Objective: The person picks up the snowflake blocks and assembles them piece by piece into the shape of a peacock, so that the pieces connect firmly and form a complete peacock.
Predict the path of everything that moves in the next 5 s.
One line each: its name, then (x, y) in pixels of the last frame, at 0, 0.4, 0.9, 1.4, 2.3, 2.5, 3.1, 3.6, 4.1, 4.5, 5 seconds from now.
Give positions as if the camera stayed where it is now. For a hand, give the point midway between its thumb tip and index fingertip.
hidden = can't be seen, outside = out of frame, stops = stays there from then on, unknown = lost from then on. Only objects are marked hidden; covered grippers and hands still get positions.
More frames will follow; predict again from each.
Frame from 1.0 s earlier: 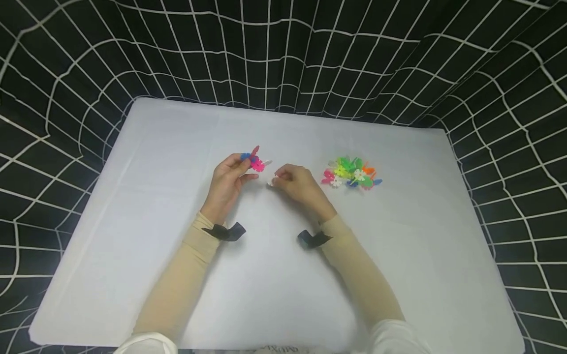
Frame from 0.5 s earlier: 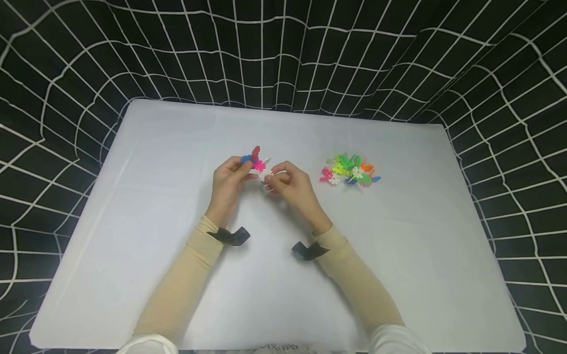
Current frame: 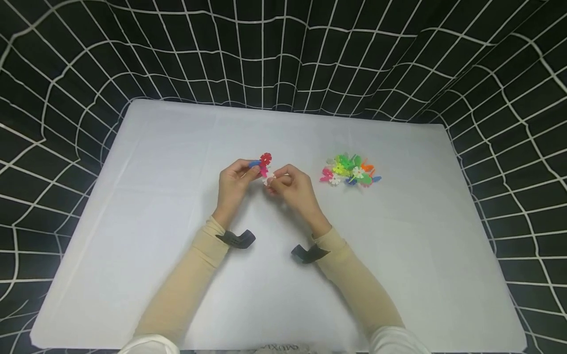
small blue, red and pink snowflake block assembly: (262, 164) (268, 171) (272, 177) (275, 179) (271, 176) (270, 175) (266, 173) (265, 172) (267, 172) (269, 172) (272, 175)
white snowflake block: (269, 179) (269, 186) (269, 195) (276, 199) (269, 196) (268, 195) (265, 194) (264, 192) (266, 192) (267, 193) (268, 196)
large multicolored snowflake block assembly: (349, 171) (349, 171) (349, 171) (349, 171) (349, 171) (349, 171) (343, 172) (341, 170) (321, 164) (297, 171) (293, 177)
left hand: (265, 166) (269, 170) (275, 176) (282, 179) (280, 176) (278, 174) (275, 172) (274, 171) (276, 171) (279, 171) (282, 175)
right hand: (278, 181) (284, 178) (282, 176) (282, 176) (341, 146) (354, 153) (351, 171) (350, 170) (327, 158) (304, 170) (303, 176)

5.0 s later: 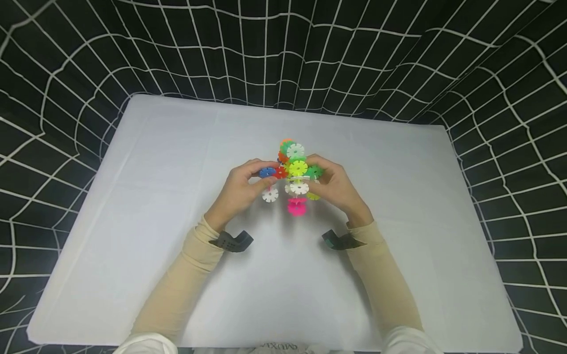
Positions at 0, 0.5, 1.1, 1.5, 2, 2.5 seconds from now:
small blue, red and pink snowflake block assembly: (274, 173) (275, 177) (282, 163) (299, 151) (302, 152) (304, 152)
white snowflake block: (270, 195) (269, 195) (274, 177) hidden hidden hidden
large multicolored snowflake block assembly: (298, 176) (297, 181) (300, 176) (303, 167) (306, 174) (311, 178)
left hand: (284, 174) (286, 176) (274, 160) (264, 157) (260, 159) (261, 171)
right hand: (305, 175) (305, 176) (312, 170) (315, 170) (320, 183) (330, 163)

